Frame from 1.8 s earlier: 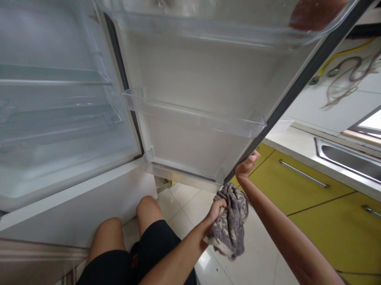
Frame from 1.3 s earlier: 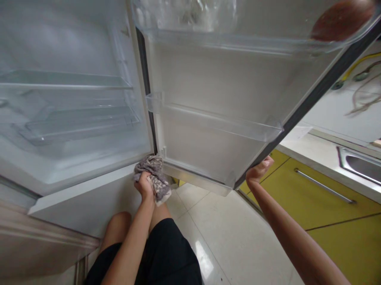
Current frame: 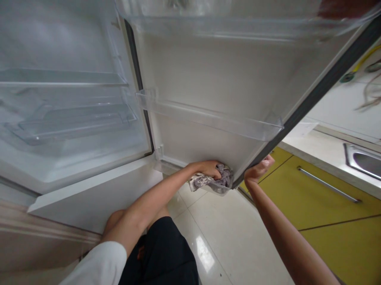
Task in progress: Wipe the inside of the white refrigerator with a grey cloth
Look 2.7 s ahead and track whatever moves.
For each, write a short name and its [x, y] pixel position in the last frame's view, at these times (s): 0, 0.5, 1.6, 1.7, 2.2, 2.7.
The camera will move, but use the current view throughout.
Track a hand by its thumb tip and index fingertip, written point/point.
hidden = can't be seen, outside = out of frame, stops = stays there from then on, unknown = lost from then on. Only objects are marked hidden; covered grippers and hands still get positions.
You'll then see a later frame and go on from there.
grey patterned cloth: [214, 178] [204, 177] [162, 138] [165, 134] [203, 138] [242, 151]
left hand: [217, 178]/[218, 177] [207, 177]/[208, 176] [158, 137]/[152, 131] [162, 133]/[154, 128] [208, 138]/[199, 132] [243, 166]/[243, 146]

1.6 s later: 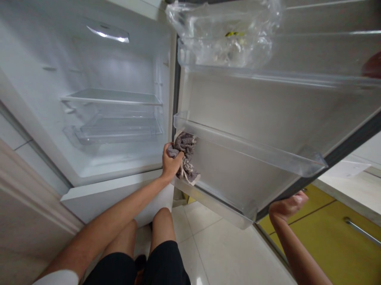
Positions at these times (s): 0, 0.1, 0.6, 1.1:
grey patterned cloth: [186, 154] [189, 151] [227, 161] [271, 183]
left hand: [182, 153]/[178, 146] [186, 150]/[180, 145] [231, 163]/[223, 154] [271, 202]/[272, 178]

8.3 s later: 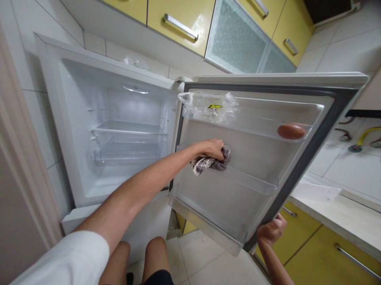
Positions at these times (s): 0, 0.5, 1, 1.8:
grey patterned cloth: [213, 161] [255, 172] [252, 172] [191, 138]
left hand: [219, 160]/[220, 159] [261, 174]/[259, 173] [252, 175]/[258, 171] [189, 131]/[185, 128]

